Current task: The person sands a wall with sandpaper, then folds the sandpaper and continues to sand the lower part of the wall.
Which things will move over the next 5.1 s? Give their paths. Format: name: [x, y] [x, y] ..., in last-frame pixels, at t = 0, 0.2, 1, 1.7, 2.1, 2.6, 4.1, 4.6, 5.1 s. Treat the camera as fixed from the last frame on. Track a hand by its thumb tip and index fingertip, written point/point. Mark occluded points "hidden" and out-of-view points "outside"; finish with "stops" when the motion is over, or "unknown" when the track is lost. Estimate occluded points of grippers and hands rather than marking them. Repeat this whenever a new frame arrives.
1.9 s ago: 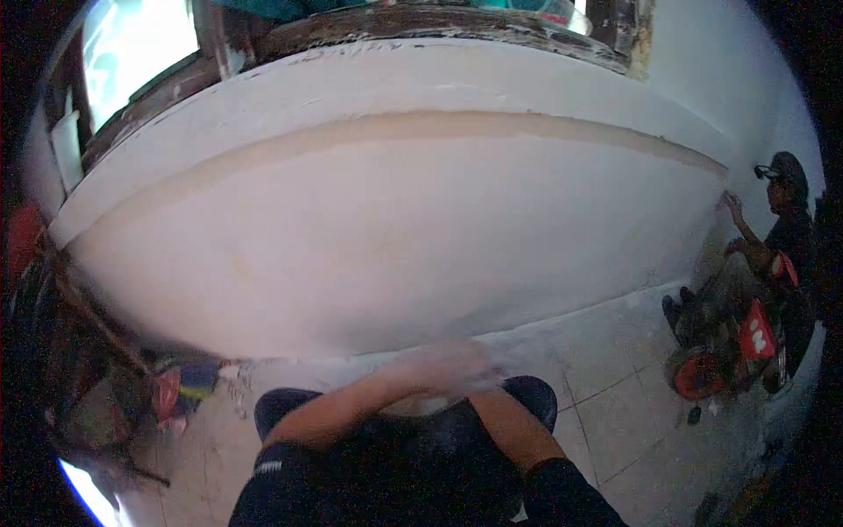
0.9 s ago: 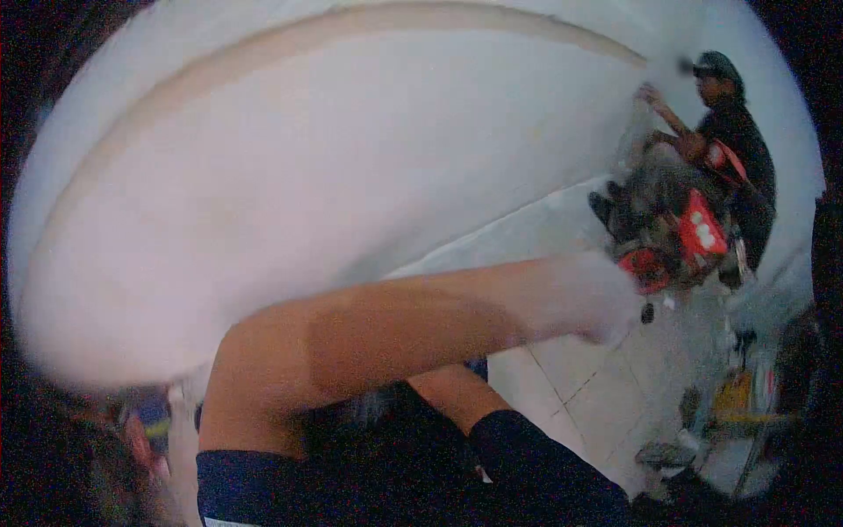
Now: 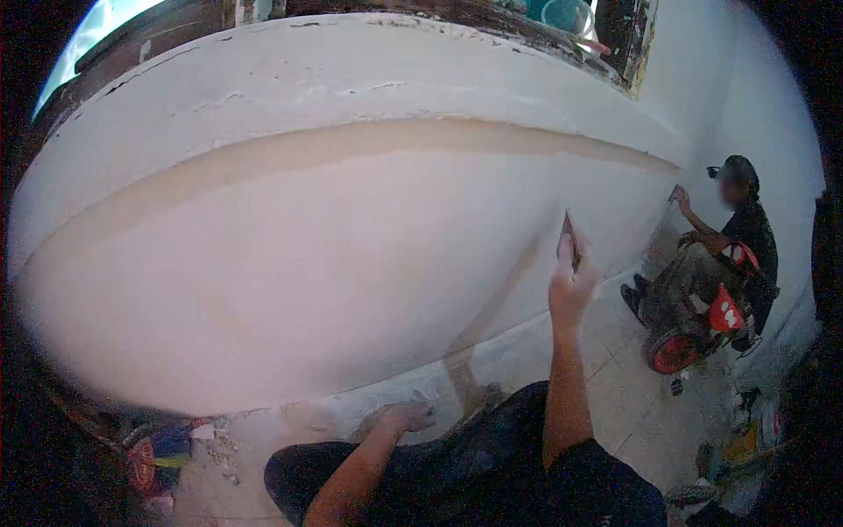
folded dusty sandpaper sheet: [569, 240] [529, 179] [556, 208] [566, 116] [613, 134] [592, 171] [517, 215] [525, 231] [528, 234]
small gray sandpaper scrap: [423, 414] [417, 412] [425, 398] [422, 401] [418, 399] stops
right hand: [564, 238]/[560, 225] [515, 197]/[517, 164] [545, 225]/[551, 200] [543, 130]/[561, 90] [597, 136]/[604, 116] [573, 179]/[584, 156] [504, 228]/[518, 200] [513, 244]/[525, 215] [509, 247]/[522, 215]

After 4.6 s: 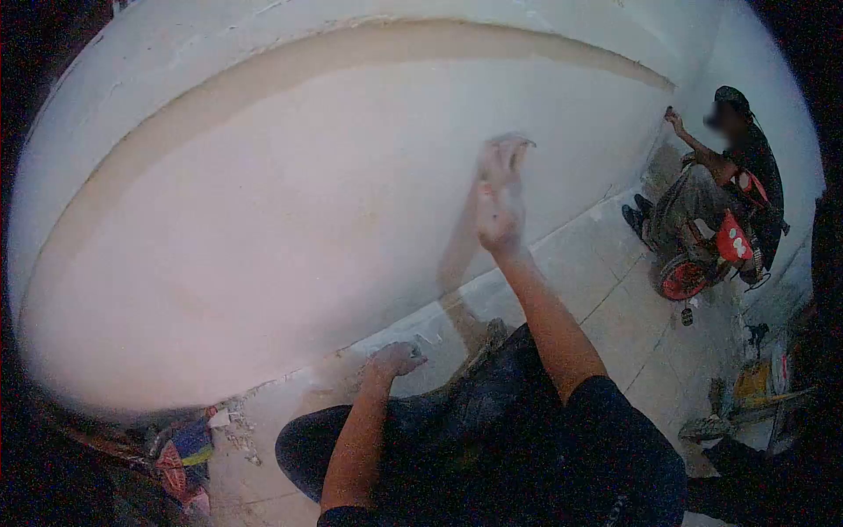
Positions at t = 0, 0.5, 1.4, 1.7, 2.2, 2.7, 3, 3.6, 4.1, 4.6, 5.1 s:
folded dusty sandpaper sheet: [504, 158] [509, 162] [417, 335] [417, 331] [419, 333] [423, 333] [423, 333] [420, 332] [413, 338] [414, 332] [414, 330]
small gray sandpaper scrap: [415, 353] [417, 353] [407, 342] [407, 339] [396, 335] [393, 337] [395, 335] [394, 338] [394, 343] [391, 339] [390, 337]
left hand: [426, 357]/[415, 352] [426, 360]/[416, 354] [425, 344]/[416, 333] [427, 336]/[417, 323] [415, 333]/[405, 332] [411, 334]/[402, 334] [415, 331]/[400, 327] [410, 338]/[401, 331] [409, 350]/[401, 339] [411, 349]/[398, 337] [406, 344]/[396, 334]
right hand: [492, 175]/[503, 140] [488, 179]/[498, 140] [414, 332]/[408, 326] [410, 331]/[407, 330] [415, 319]/[417, 316] [420, 328]/[423, 316] [418, 324]/[421, 311] [418, 327]/[418, 315] [419, 334]/[423, 324] [412, 327]/[414, 315] [416, 323]/[419, 312]

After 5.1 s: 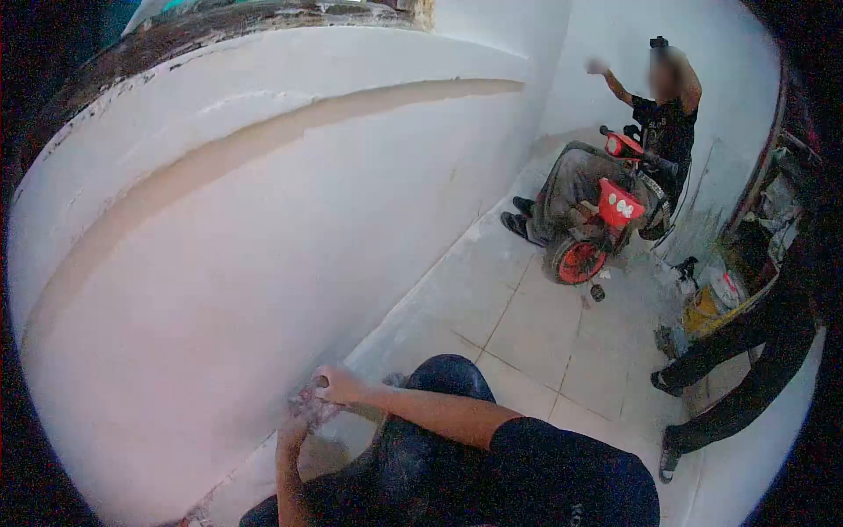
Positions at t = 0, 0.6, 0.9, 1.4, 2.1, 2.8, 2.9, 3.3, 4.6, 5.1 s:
folded dusty sandpaper sheet: [317, 395] [316, 389] [311, 386] [329, 347] [299, 84] [333, 131] [278, 161] [287, 187] [371, 168] [338, 212]
small gray sandpaper scrap: [299, 407] [298, 403] [296, 399] [305, 402] [327, 417] [329, 423] [330, 428] [332, 425] [331, 441] [337, 442]
left hand: [315, 410]/[305, 403] [317, 403]/[308, 393] [315, 399]/[310, 391] [316, 396]/[312, 388] [336, 417]/[329, 405] [336, 428]/[329, 417] [336, 429]/[332, 420] [337, 427]/[332, 418] [342, 449]/[334, 435] [345, 448]/[341, 436]
right hand: [315, 388]/[316, 377] [312, 385]/[318, 374] [302, 372]/[306, 366] [336, 324]/[327, 324] [285, 112]/[291, 66] [312, 167]/[317, 129] [272, 191]/[275, 150] [287, 214]/[289, 174] [335, 201]/[338, 175] [317, 249]/[325, 219]

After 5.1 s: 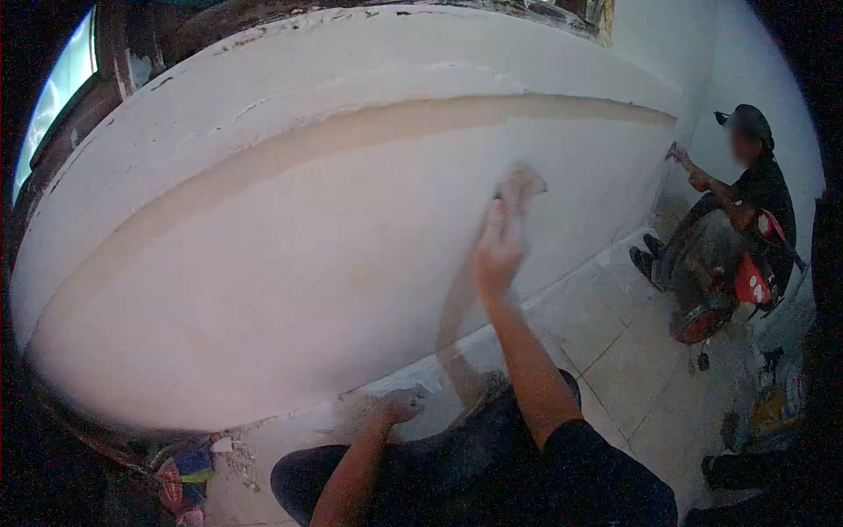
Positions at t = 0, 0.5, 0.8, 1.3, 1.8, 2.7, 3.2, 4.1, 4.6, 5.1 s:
folded dusty sandpaper sheet: [520, 188] [452, 221] [512, 196] [486, 176] [461, 176] [461, 302] [439, 344] [425, 355] [433, 364] [471, 316]
small gray sandpaper scrap: [418, 399] [418, 405] [421, 399] [425, 397] [422, 397] [422, 395] hidden hidden [625, 431] [394, 408]
left hand: [423, 407]/[424, 396] [419, 412]/[423, 400] [421, 414]/[426, 395] [426, 413]/[429, 395] [420, 415]/[426, 395] [428, 400]/[430, 386] [545, 396]/[546, 375] [678, 434]/[681, 421] [615, 442]/[621, 429] [406, 414]/[397, 404]
right hand: [494, 213]/[506, 191] [437, 247]/[438, 215] [481, 223]/[491, 201] [453, 218]/[455, 199] [457, 203]/[463, 165] [453, 327]/[449, 302] [447, 343]/[444, 327] [417, 362]/[418, 353] [426, 363]/[429, 356] [473, 299]/[465, 298]

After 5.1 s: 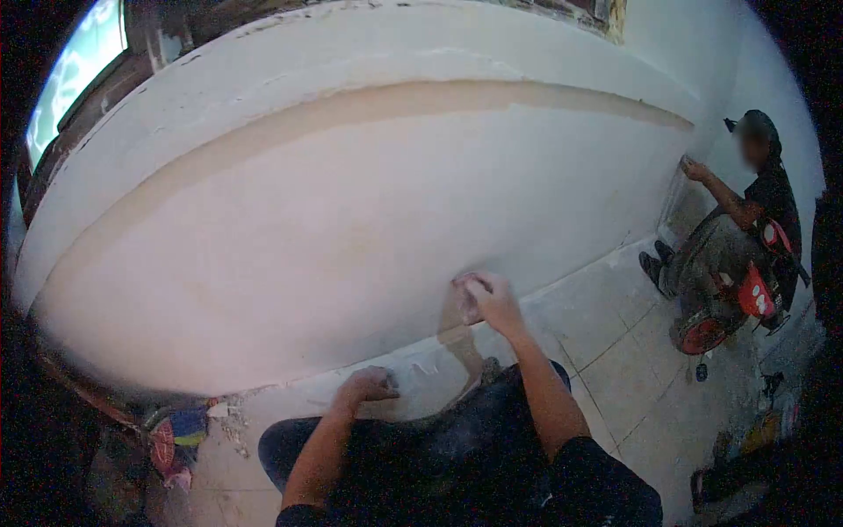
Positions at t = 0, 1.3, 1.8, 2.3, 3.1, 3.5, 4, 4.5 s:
folded dusty sandpaper sheet: [469, 296] [473, 303] [430, 331] [544, 166] [488, 51] [515, 64] [553, 74] [575, 78]
small gray sandpaper scrap: [389, 382] [421, 367] [409, 346] [425, 372] [428, 363] [428, 365] [423, 368] [427, 373]
left hand: [399, 389]/[392, 379] [435, 368]/[430, 358] [424, 347]/[423, 337] [435, 373]/[431, 363] [436, 371]/[438, 354] [435, 370]/[434, 354] [430, 376]/[426, 360] [430, 379]/[429, 364]
right hand: [472, 280]/[465, 279] [472, 291]/[478, 285] [419, 341]/[424, 323] [529, 171]/[534, 148] [480, 71]/[476, 36] [508, 87]/[520, 49] [555, 89]/[558, 64] [582, 89]/[586, 70]

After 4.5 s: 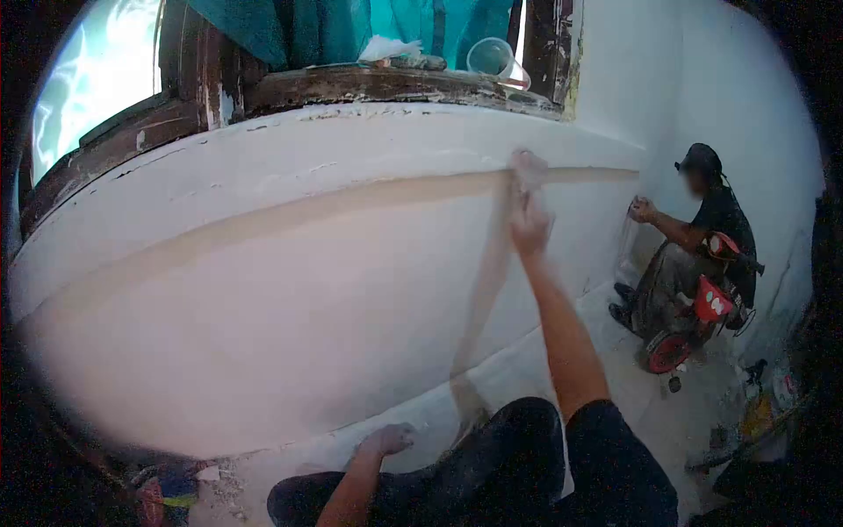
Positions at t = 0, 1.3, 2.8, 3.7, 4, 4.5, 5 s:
folded dusty sandpaper sheet: [527, 170] [490, 255] [477, 231] [508, 165] [458, 173] [522, 162] [533, 164]
right hand: [532, 180]/[536, 161] [475, 274]/[481, 256] [468, 242]/[478, 216] [501, 187]/[506, 162] [458, 206]/[445, 162] [514, 174]/[515, 150] [513, 194]/[523, 163]

